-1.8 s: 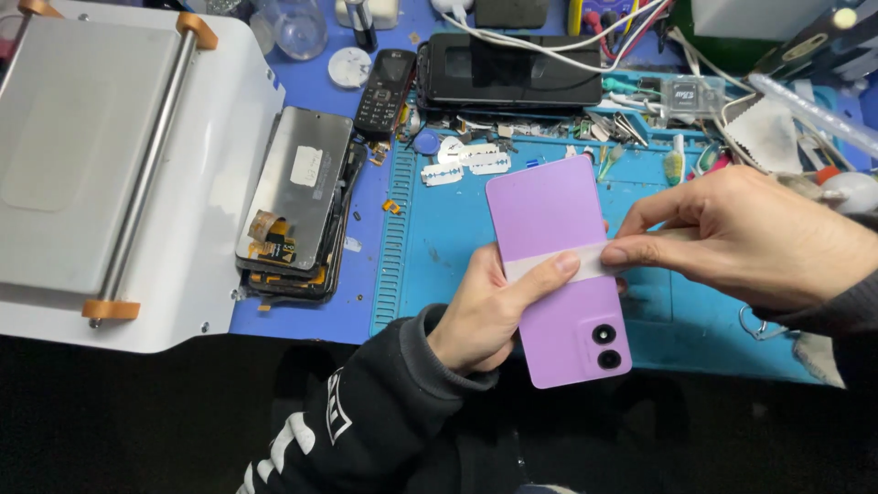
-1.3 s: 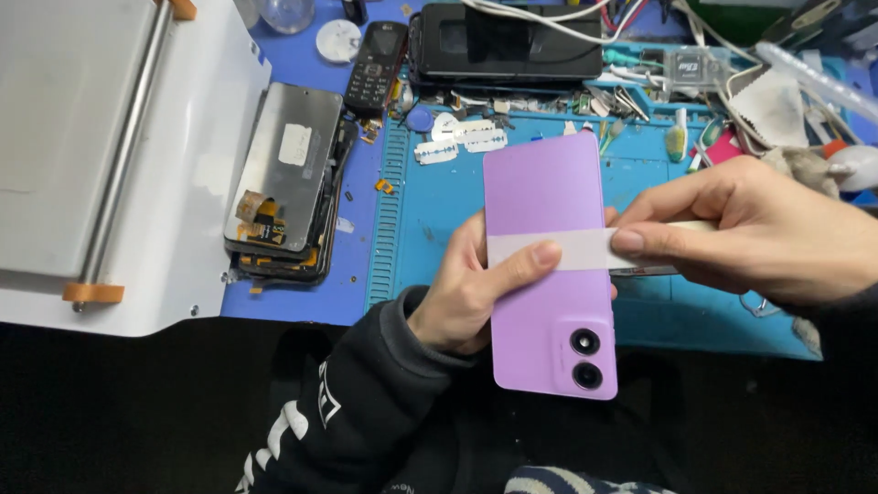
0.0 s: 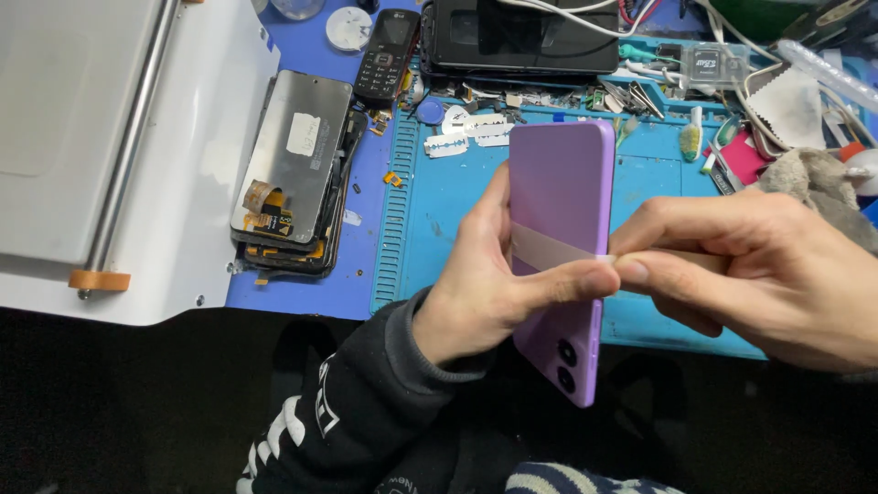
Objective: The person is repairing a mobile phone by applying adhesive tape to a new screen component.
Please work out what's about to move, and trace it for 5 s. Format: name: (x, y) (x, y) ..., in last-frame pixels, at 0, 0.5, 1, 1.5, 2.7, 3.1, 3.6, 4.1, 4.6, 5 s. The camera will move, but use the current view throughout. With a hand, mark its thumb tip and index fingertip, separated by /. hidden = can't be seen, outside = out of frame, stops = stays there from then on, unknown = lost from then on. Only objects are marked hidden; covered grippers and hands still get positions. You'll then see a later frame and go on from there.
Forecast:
purple smartphone: (561, 258) (581, 244) (585, 215) (585, 219) (569, 266) (567, 257) (547, 247) (544, 248) (573, 241) (540, 252)
roll of masking tape: (693, 268) (666, 241) (683, 266) (664, 256) (686, 205) (693, 218) (670, 224) (667, 225) (689, 233) (667, 252)
left hand: (601, 282)/(572, 168) (613, 280)/(571, 144) (604, 301)/(562, 121) (603, 313)/(568, 130) (568, 284)/(586, 189) (575, 264)/(601, 205) (586, 245)/(591, 216) (582, 241)/(581, 219) (546, 232)/(572, 222) (596, 252)/(580, 224)
right hand: (637, 271)/(620, 276) (633, 266)/(615, 247) (630, 286)/(614, 272) (636, 310)/(613, 286) (623, 235)/(639, 205) (626, 238)/(635, 216) (608, 232)/(612, 223) (616, 238)/(613, 233) (648, 223)/(637, 228) (615, 250)/(607, 260)

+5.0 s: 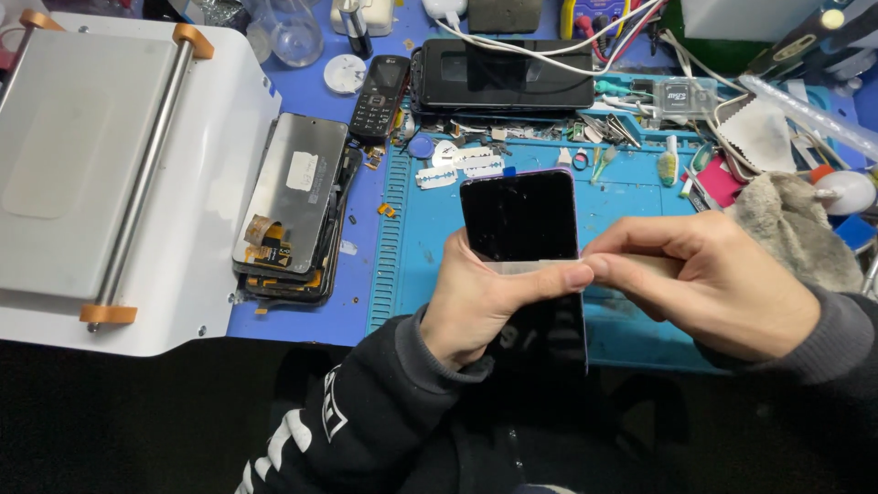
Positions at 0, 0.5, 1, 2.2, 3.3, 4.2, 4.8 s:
purple smartphone: (528, 274) (531, 264) (537, 243) (558, 235) (581, 315) (573, 297) (536, 284)
roll of masking tape: (648, 272) (649, 253) (669, 233) (714, 209) (672, 200) (682, 190) (644, 279)
left hand: (579, 273)/(564, 247) (592, 269)/(584, 233) (552, 215)/(552, 203) (527, 230)/(517, 208) (572, 258)/(588, 210) (584, 262)/(545, 151) (573, 278)/(573, 246)
right hand: (599, 271)/(593, 280) (614, 233)/(608, 240) (611, 241)/(671, 161) (650, 253)/(694, 153) (645, 224)/(661, 149) (647, 214)/(670, 127) (586, 349)/(558, 239)

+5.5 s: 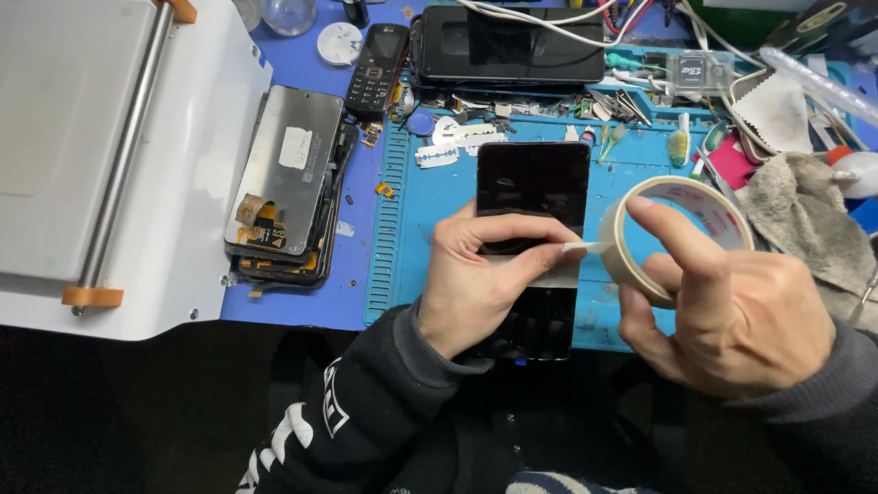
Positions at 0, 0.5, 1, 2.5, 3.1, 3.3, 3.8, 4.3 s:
purple smartphone: (528, 251) (537, 276) (560, 278) (557, 293) (559, 294) (559, 293) (557, 293) (581, 301)
roll of masking tape: (676, 243) (726, 221) (699, 243) (664, 248) (661, 246) (661, 247) (658, 246) (723, 265)
left hand: (562, 248)/(567, 238) (578, 258)/(585, 197) (582, 249)/(568, 180) (582, 217)/(558, 221) (596, 229)/(560, 220) (590, 224)/(557, 221) (589, 221)/(556, 221) (610, 236)/(565, 230)
right hand: (631, 289)/(658, 202) (640, 252)/(650, 230) (662, 207)/(664, 232) (608, 233)/(631, 260) (601, 231)/(629, 257) (602, 231)/(628, 257) (604, 232)/(627, 256) (642, 252)/(654, 254)

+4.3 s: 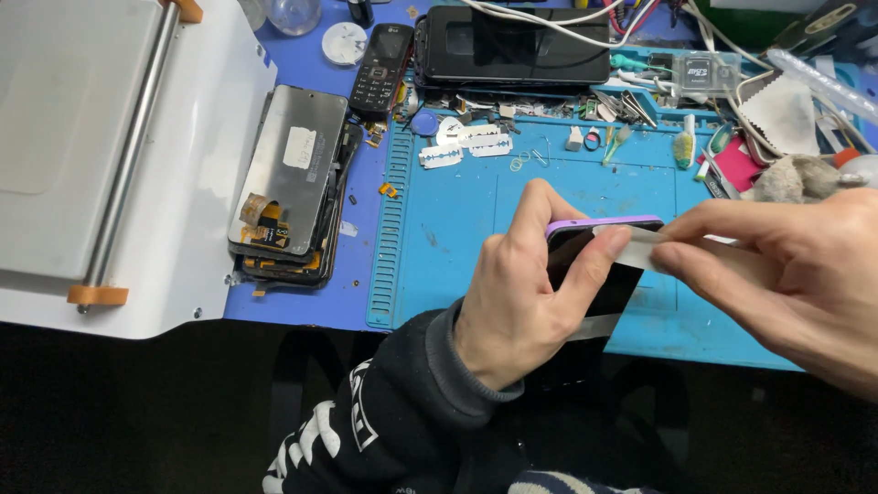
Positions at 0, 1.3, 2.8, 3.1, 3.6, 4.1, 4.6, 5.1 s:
purple smartphone: (590, 302) (581, 342) (570, 328) (558, 311) (563, 313) (581, 317) (589, 299) (606, 270)
roll of masking tape: (734, 268) (765, 265) (704, 240) (700, 246) (710, 235) (745, 249) (720, 226) (725, 215)
left hand: (620, 237)/(574, 231) (591, 233)/(565, 249) (577, 219)/(585, 220) (600, 247)/(574, 234) (615, 247)/(596, 233) (633, 248)/(602, 244) (596, 173)/(594, 176) (614, 202)/(619, 163)
right hand: (652, 253)/(663, 255) (707, 266)/(701, 256) (662, 224)/(654, 235) (647, 241)/(646, 251) (657, 245)/(644, 243) (675, 246)/(662, 226) (683, 205)/(666, 203) (684, 203)/(663, 201)

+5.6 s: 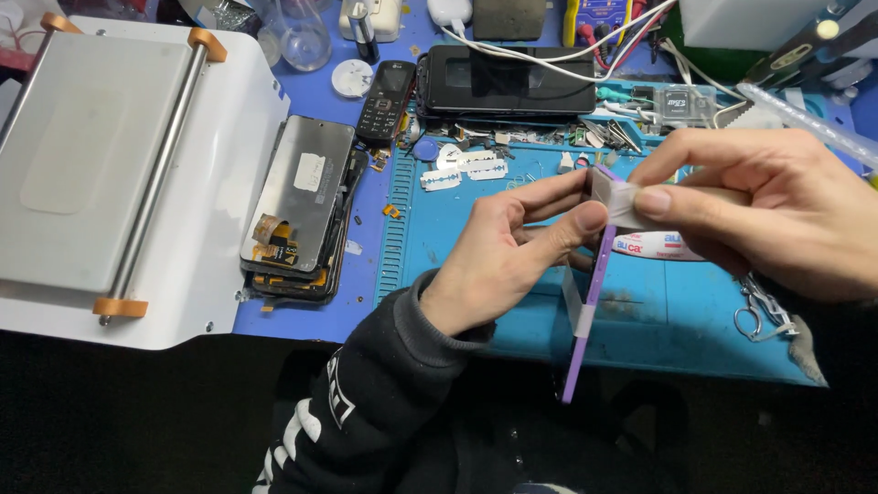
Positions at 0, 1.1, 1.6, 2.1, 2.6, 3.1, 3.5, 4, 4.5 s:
purple smartphone: (590, 281) (581, 278) (567, 276) (575, 283) (570, 277) (559, 271) (559, 266) (586, 309) (580, 330)
roll of masking tape: (675, 228) (691, 261) (666, 252) (688, 261) (722, 243) (671, 222) (700, 217) (732, 225) (720, 241)
left hand: (590, 216)/(604, 173) (611, 278)/(594, 172) (583, 274)/(585, 172) (597, 289)/(596, 178) (587, 272)/(596, 172) (555, 218)/(577, 172) (551, 217)/(570, 191) (550, 223)/(574, 242) (536, 225)/(579, 248)
right hand: (650, 199)/(638, 200) (631, 267)/(618, 255) (597, 264)/(589, 257) (645, 293)/(616, 265) (663, 257)/(640, 230) (616, 242)/(616, 218) (639, 225)/(629, 194) (666, 223)/(668, 222) (673, 222)/(668, 235)

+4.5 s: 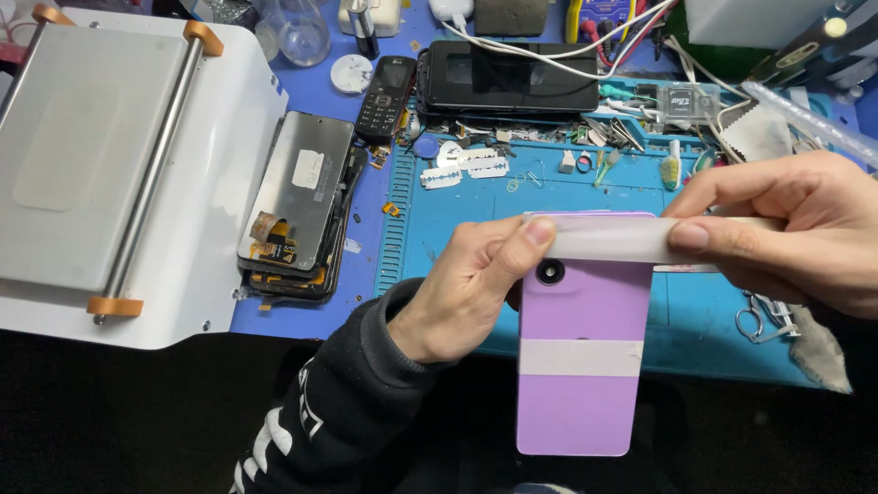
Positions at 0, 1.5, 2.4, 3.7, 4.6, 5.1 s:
purple smartphone: (583, 333) (562, 307) (539, 298) (556, 312) (551, 314) (542, 338)
roll of masking tape: (724, 244) (708, 239) (682, 247) (699, 250) (689, 249) (676, 267)
left hand: (540, 227)/(583, 250) (529, 200)/(551, 254) (563, 222)/(563, 238) (578, 251)/(580, 249) (589, 257)/(573, 245) (573, 247)/(566, 248)
right hand: (677, 225)/(672, 238) (651, 234)/(648, 242) (632, 245)/(630, 255) (650, 253)/(652, 255) (640, 249)/(633, 252) (626, 261)/(617, 268)

